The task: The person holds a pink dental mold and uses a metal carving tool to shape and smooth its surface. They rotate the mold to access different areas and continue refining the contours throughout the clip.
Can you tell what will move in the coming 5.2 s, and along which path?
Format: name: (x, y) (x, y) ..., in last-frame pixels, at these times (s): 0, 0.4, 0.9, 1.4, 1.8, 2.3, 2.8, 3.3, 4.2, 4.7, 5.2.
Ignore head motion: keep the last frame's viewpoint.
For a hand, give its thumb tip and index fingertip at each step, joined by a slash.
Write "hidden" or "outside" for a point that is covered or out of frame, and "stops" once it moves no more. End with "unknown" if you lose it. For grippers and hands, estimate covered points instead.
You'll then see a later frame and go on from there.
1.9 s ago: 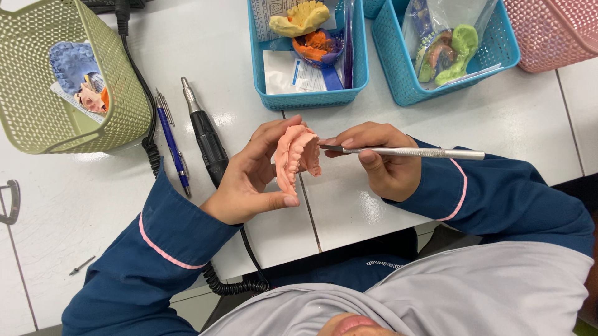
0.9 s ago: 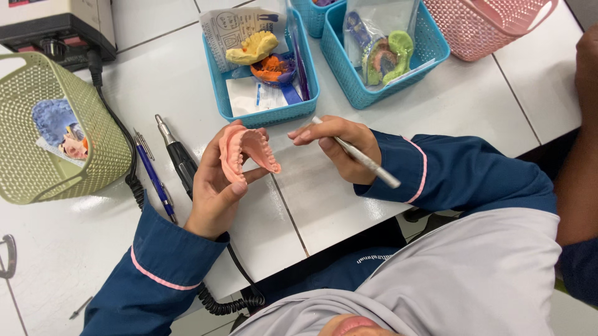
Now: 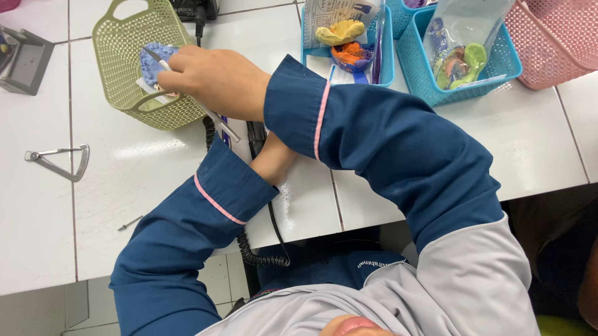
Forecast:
pink dental mold: hidden hidden (321, 134) (323, 137) (328, 134) (326, 123) (330, 114) (332, 111) (335, 107) (334, 108) (334, 112)
metal carving tool: (194, 99) (324, 139) (493, 290) (525, 235) (445, 262) (390, 178) (423, 129) (425, 125) (410, 115) stops
green plastic basket: (151, 67) (213, 67) (426, 149) (520, 148) (554, 127) stops
left hand: (334, 73)/(336, 66) (341, 83)/(341, 70) (318, 137)/(313, 119) (320, 140)/(316, 122) (324, 135)/(320, 117) (323, 129)/(320, 108) (326, 119)/(324, 101) (330, 118)/(325, 99) (336, 116)/(326, 95) (332, 113)/(326, 98) (332, 118)/(325, 103)
right hand: (171, 86)/(152, 75) (311, 129)/(286, 112) (461, 249)/(467, 243) (523, 219)/(532, 197) (423, 231)/(422, 227) (375, 168)/(372, 165) (410, 116)/(407, 115) (405, 118)/(406, 107) (390, 110)/(391, 92) (388, 115)/(390, 90) (386, 117)/(387, 94)

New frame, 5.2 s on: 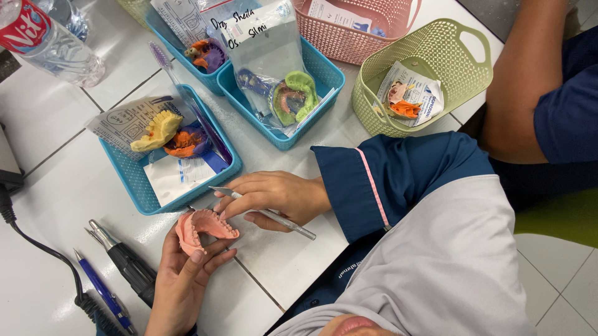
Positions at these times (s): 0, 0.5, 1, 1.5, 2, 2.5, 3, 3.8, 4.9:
pink dental mold: (204, 227) (204, 228) (205, 226) (199, 225) (181, 222) (165, 222) (156, 219) (190, 235) (220, 242)
metal carving tool: (263, 211) (265, 214) (265, 212) (272, 200) (265, 189) (266, 176) (251, 177) (273, 215) (295, 226)
left hand: (200, 246)/(193, 215) (198, 245)/(194, 215) (201, 245)/(194, 214) (183, 249)/(192, 208) (150, 248)/(187, 206) (112, 242)/(180, 204) (100, 239)/(166, 191) (227, 271)/(173, 204) (237, 256)/(217, 250)
right hand: (248, 218)/(226, 214) (250, 222)/(229, 219) (252, 219)/(231, 217) (252, 201)/(223, 198) (248, 187)/(217, 186) (243, 168)/(211, 170) (231, 179)/(206, 175) (251, 220)/(239, 219) (274, 243)/(260, 240)

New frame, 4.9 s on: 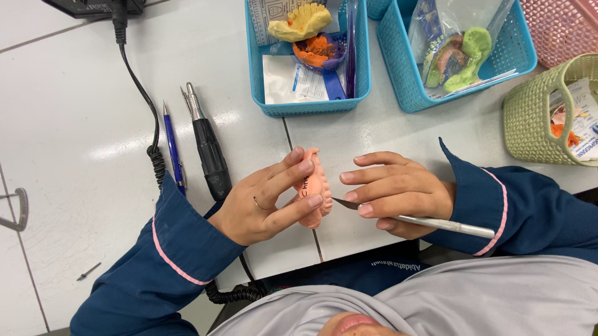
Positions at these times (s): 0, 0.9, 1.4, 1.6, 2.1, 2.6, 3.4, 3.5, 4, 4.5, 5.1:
pink dental mold: (313, 187) (321, 202) (301, 182) (296, 189) (301, 199) (301, 199) (302, 198) (302, 199) (300, 200) (301, 202) (310, 202)
metal carving tool: (413, 217) (430, 213) (411, 206) (397, 217) (394, 237) (393, 236) (387, 235) (387, 236) (397, 238) (397, 240) (405, 236)
left hand: (313, 206)/(320, 196) (327, 239)/(319, 191) (305, 210)/(307, 160) (311, 211)/(302, 168) (321, 224)/(309, 186) (321, 221)/(308, 185) (319, 217)/(310, 184) (318, 216)/(310, 185) (318, 218)/(310, 183) (321, 223)/(312, 188) (325, 219)/(309, 191)
right hand: (375, 221)/(366, 211) (385, 211)/(379, 206) (372, 192)/(367, 192) (356, 205)/(361, 203) (357, 228)/(357, 220) (357, 227)/(354, 220) (349, 224)/(347, 217) (349, 227)/(346, 218) (353, 228)/(353, 224) (351, 233)/(353, 226) (355, 236)/(358, 217)

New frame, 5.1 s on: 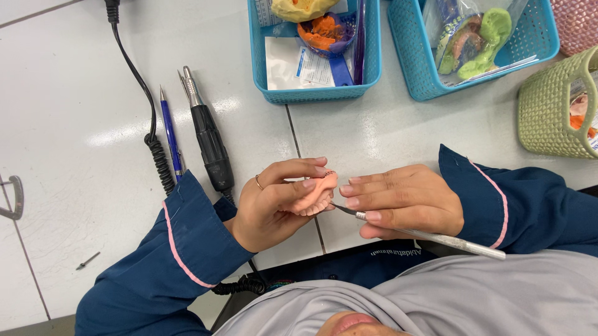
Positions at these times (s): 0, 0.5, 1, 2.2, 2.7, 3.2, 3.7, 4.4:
pink dental mold: (315, 194) (314, 195) (309, 197) (308, 191) (304, 171) (308, 175) (308, 184) (309, 184)
metal carving tool: (418, 232) (413, 233) (408, 227) (421, 204) (397, 205) (399, 204) (396, 215) (395, 217)
left hand: (331, 212)/(315, 183) (332, 212)/(315, 183) (327, 210)/(305, 194) (320, 202)/(295, 177) (305, 181)/(291, 153) (315, 189)/(308, 155) (319, 200)/(314, 166) (316, 196)/(312, 168)
right hand: (364, 231)/(368, 212) (360, 231)/(365, 212) (357, 223)/(362, 217) (381, 211)/(376, 190) (359, 199)/(360, 190) (359, 190)/(359, 183) (350, 200)/(355, 193) (353, 202)/(356, 197)

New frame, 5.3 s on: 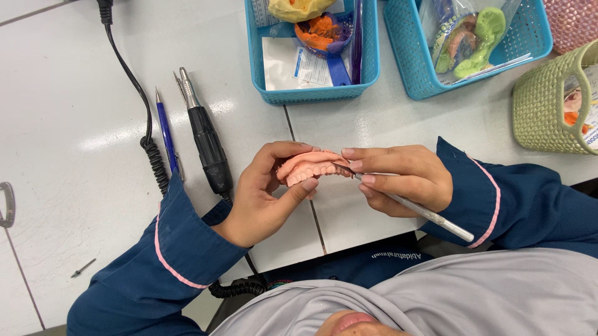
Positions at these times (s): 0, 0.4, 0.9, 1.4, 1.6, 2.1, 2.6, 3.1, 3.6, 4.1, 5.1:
pink dental mold: (313, 166) (310, 159) (310, 159) (317, 161) (321, 162) (326, 175) (322, 175) (323, 178) (319, 178) (317, 175) (325, 176)
metal carving tool: (407, 203) (405, 193) (410, 199) (413, 202) (415, 191) (417, 176) (437, 138) (434, 141) (430, 143) (425, 147) (432, 190)
left hand: (313, 182)/(308, 151) (308, 177)/(302, 145) (308, 177)/(298, 145) (314, 183)/(308, 150) (317, 181)/(317, 132) (316, 178)/(334, 148) (311, 168)/(335, 148) (313, 170)/(335, 149) (309, 171)/(330, 149) (301, 175)/(324, 145) (326, 203)/(327, 148)
right hand: (363, 181)/(366, 175) (362, 173)/(365, 166) (363, 186)/(373, 174) (366, 196)/(374, 181) (372, 184)/(383, 168) (376, 184)/(373, 155) (395, 154)/(381, 145) (386, 156)/(374, 150) (381, 158)/(370, 153) (374, 160)/(370, 149) (381, 192)/(378, 175)

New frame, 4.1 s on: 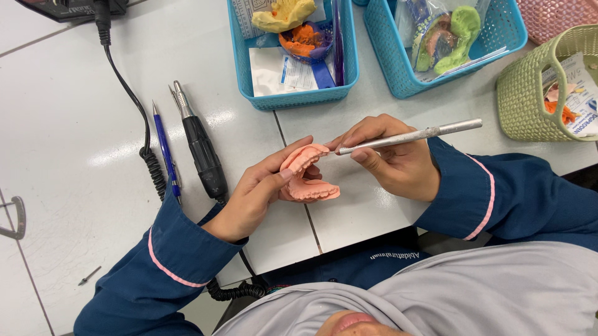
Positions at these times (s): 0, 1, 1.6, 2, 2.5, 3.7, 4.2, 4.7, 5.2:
pink dental mold: (305, 172) (310, 171) (312, 176) (312, 176) (314, 179) (314, 181) (308, 188) (309, 194) (295, 188)
metal carving tool: (403, 138) (409, 178) (401, 206) (400, 207) (401, 211) (403, 212) (405, 217) (420, 226) (398, 208)
left hand: (288, 172)/(310, 143) (313, 197)/(312, 145) (316, 205)/(314, 149) (314, 206)/(314, 151) (318, 208)/(318, 158) (316, 210)/(317, 158) (309, 214)/(310, 157) (308, 221)/(309, 157) (294, 215)/(290, 151)
right hand: (355, 153)/(352, 143) (362, 182)/(358, 166) (356, 207)/(354, 185) (356, 210)/(355, 188) (355, 207)/(354, 190) (358, 214)/(357, 192) (357, 216)/(354, 199) (370, 224)/(369, 209) (367, 188)/(359, 195)

